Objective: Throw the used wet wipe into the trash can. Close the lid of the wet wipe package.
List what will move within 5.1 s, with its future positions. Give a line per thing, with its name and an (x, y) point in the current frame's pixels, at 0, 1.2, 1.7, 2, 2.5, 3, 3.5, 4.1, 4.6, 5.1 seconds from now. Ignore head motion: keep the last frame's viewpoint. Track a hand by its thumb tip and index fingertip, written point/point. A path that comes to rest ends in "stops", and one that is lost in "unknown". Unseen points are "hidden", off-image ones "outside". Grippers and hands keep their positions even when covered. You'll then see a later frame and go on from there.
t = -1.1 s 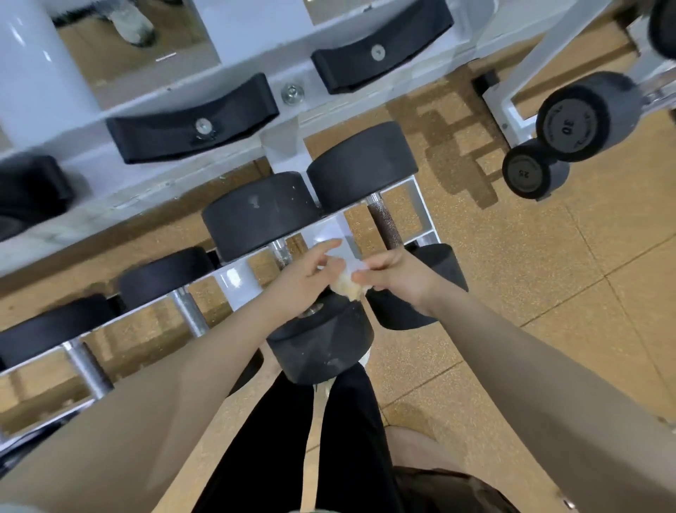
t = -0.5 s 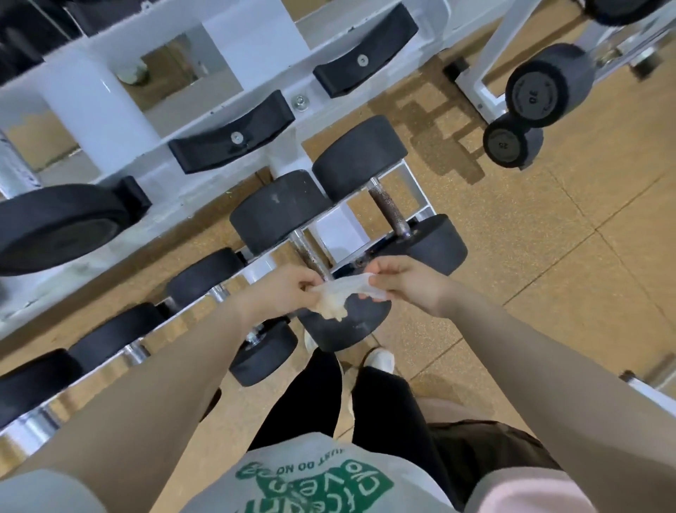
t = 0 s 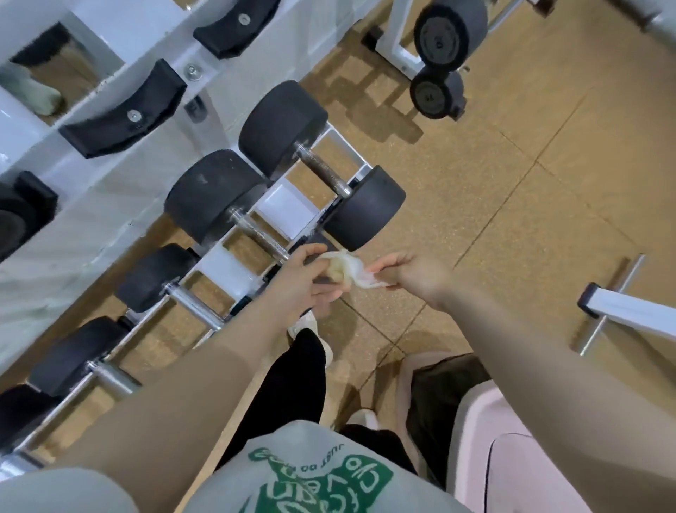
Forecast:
used white wet wipe: (348, 270) outside hidden hidden hidden hidden hidden hidden hidden hidden
pink trash can swing lid: (528, 478) (601, 497) (587, 469) (562, 444) (562, 444) hidden hidden hidden hidden hidden
left hand: (331, 260)/(332, 251) (446, 507)/(447, 508) outside outside outside outside unknown
right hand: (379, 277)/(363, 275) outside outside outside outside outside outside outside outside outside

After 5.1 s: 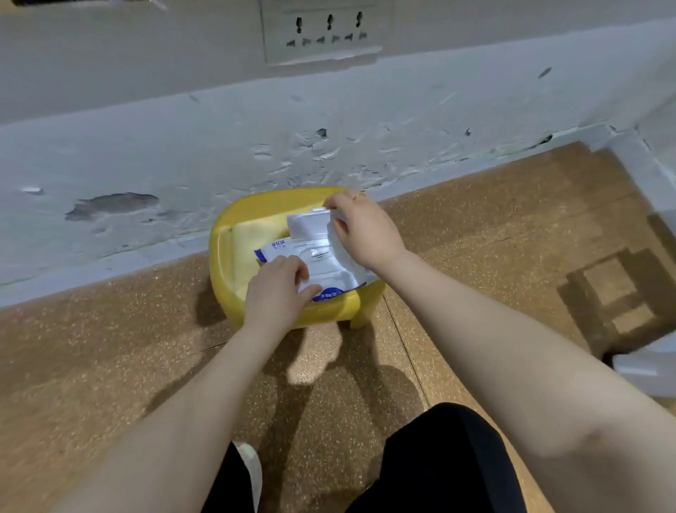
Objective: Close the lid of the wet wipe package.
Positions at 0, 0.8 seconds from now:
wet wipe package flip lid: (311, 224) (320, 262)
left hand: (319, 283)/(303, 275) (315, 285)/(296, 262)
right hand: (339, 215)/(330, 202) (334, 291)/(335, 278)

